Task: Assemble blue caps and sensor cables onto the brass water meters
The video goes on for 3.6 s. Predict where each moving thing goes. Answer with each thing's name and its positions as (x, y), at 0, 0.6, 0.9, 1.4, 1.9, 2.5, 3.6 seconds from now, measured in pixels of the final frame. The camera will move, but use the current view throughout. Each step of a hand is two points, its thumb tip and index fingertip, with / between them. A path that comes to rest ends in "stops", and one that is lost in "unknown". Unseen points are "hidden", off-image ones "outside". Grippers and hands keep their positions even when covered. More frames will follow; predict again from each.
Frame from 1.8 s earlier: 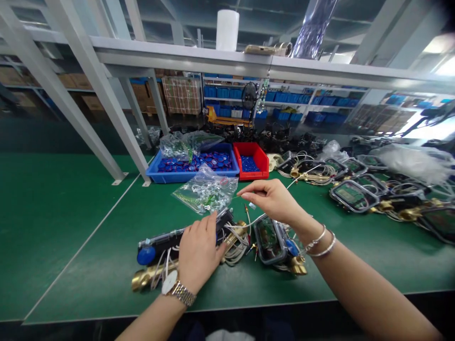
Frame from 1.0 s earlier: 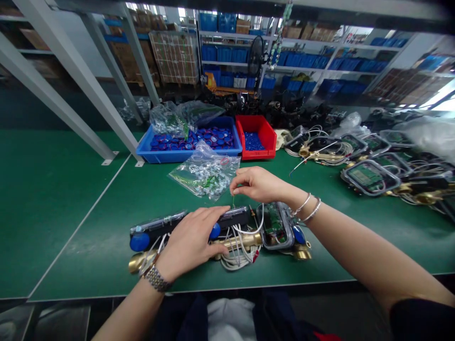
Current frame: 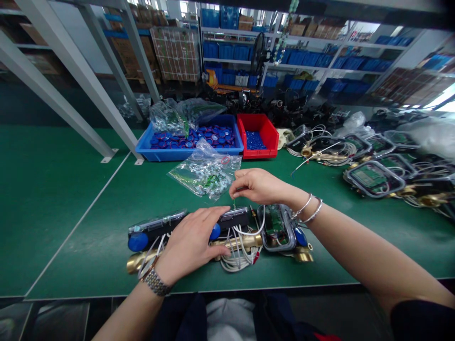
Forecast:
small pale blue seal with green wire: (234, 199) (230, 199) (229, 200) (259, 214) (255, 227) (251, 231) (239, 235)
left hand: (232, 252)/(230, 209) (227, 222)/(232, 220) (235, 222)/(239, 222) (238, 241)/(238, 243) (233, 237)/(232, 242) (236, 239)/(235, 246) (237, 238)/(245, 226)
right hand: (235, 196)/(232, 199) (233, 200)/(226, 198) (233, 203)/(226, 200) (254, 217)/(250, 211) (260, 224)/(250, 219) (257, 228)/(246, 223) (240, 240)/(244, 217)

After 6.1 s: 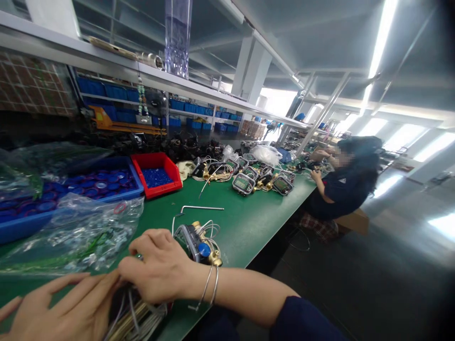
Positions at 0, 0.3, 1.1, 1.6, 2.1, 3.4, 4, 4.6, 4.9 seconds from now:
brass water meter with blue cap and cables: (134, 313) (134, 313) (134, 313) (110, 315) (89, 333) (112, 315) (113, 313) (115, 316) (104, 329)
small pale blue seal with green wire: (119, 278) (119, 274) (113, 279) (109, 280) stops
small pale blue seal with green wire: (111, 256) (111, 256) (111, 256) (116, 254) (105, 260) (90, 266) (85, 272) (81, 294) (90, 262)
right hand: (121, 280)/(127, 271) (123, 275)/(126, 272) (120, 267)/(127, 270) (103, 261)/(111, 255) (120, 255)/(120, 263) (97, 260)/(96, 266) (90, 268)/(91, 273) (98, 288)/(96, 293) (96, 261)/(102, 261)

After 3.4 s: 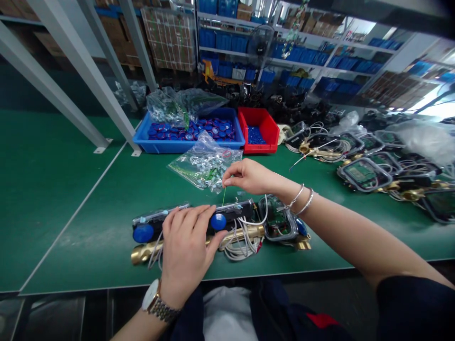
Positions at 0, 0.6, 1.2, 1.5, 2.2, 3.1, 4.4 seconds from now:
brass water meter with blue cap and cables: (235, 227) (234, 225) (237, 230) (236, 239) stops
small pale blue seal with green wire: (225, 187) (221, 189) (221, 202) (239, 185) (251, 221) (247, 223) (232, 228)
left hand: (222, 229)/(217, 209) (221, 227)/(217, 206) (224, 217)/(223, 219) (229, 229)/(228, 232) (235, 230)/(238, 233) (236, 232)/(239, 235) (225, 233)/(239, 226)
right hand: (226, 184)/(224, 188) (221, 187)/(220, 191) (226, 204)/(224, 206) (238, 186)/(238, 188) (256, 221)/(244, 213) (251, 227)/(241, 215) (239, 234)/(238, 233)

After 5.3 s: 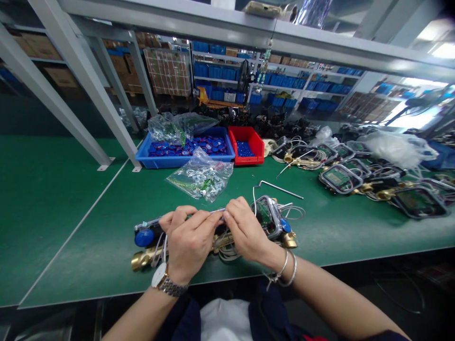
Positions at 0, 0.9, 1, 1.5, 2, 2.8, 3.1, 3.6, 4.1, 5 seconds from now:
brass water meter with blue cap and cables: (154, 243) (154, 243) (154, 243) (154, 243) (154, 243) (154, 243) (154, 243) (119, 245) stops
brass water meter with blue cap and cables: (223, 237) (223, 237) (223, 237) (223, 237) (223, 237) (227, 232) (229, 227) (193, 224) (179, 220) (179, 220)
brass water meter with blue cap and cables: (274, 221) (274, 221) (274, 221) (274, 221) (274, 221) (274, 221) (274, 221) (255, 233) (241, 244) (234, 245)
left hand: (217, 218)/(222, 212) (220, 214)/(222, 212) (219, 213)/(221, 210) (217, 216)/(221, 213) (214, 215)/(217, 211) (219, 220)/(219, 201) (222, 224)/(224, 205) (185, 220)/(183, 201) (243, 255)/(240, 224) (228, 254)/(236, 223)
right hand: (226, 215)/(226, 223) (225, 210)/(226, 217) (225, 210)/(226, 216) (223, 214)/(222, 214) (218, 213)/(219, 213) (227, 208)/(231, 207) (273, 191)/(267, 193) (266, 209)/(263, 215) (228, 187)/(223, 187) (213, 176)/(214, 176)

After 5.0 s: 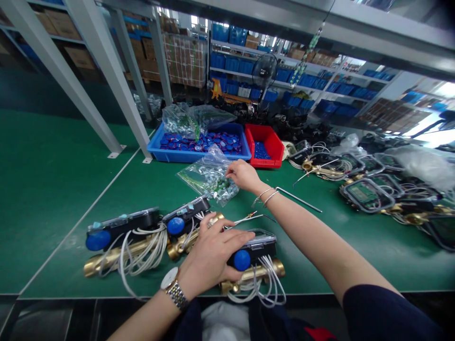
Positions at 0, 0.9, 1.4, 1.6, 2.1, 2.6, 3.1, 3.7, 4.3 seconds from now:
brass water meter with blue cap and cables: (252, 262) (252, 263) (252, 262) (254, 265) (254, 265) (259, 264) (259, 262) (260, 263) (270, 266)
small pale blue seal with green wire: hidden (229, 183) (233, 174) (233, 199) (274, 232) (301, 224) (270, 219) (269, 225) (269, 231)
left hand: (243, 271)/(256, 237) (243, 272)/(255, 238) (250, 278)/(254, 235) (245, 248)/(234, 206) (251, 236)/(248, 240) (258, 259)/(252, 237) (259, 262)/(258, 241) (258, 261)/(257, 241) (270, 251)/(279, 251)
right hand: (228, 176)/(228, 176) (228, 188)/(229, 188) (230, 170)/(232, 174) (237, 196)/(240, 200) (273, 234)/(267, 216) (290, 212)/(287, 214) (270, 211)/(270, 217) (268, 221)/(268, 226) (273, 237)/(274, 241)

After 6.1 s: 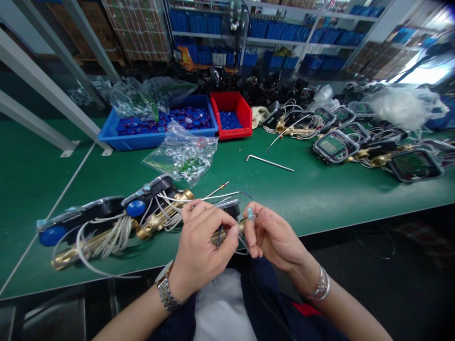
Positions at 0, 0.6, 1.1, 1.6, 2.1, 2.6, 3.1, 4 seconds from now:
small pale blue seal with green wire: (250, 213) (247, 216) (247, 217) (234, 221) (233, 209) (234, 206) (237, 209) (231, 200)
left hand: (235, 225)/(234, 234) (233, 225)/(233, 237) (237, 223)/(240, 228) (228, 221)/(237, 211) (223, 217)/(231, 208) (224, 215)/(233, 206) (227, 208)/(237, 205) (225, 205)/(230, 200)
right hand: (260, 208)/(248, 219) (257, 214)/(249, 221) (252, 220)/(248, 221) (233, 227)/(235, 227) (239, 213)/(235, 221) (236, 213)/(234, 214) (239, 210)/(237, 210) (235, 201)/(234, 208)

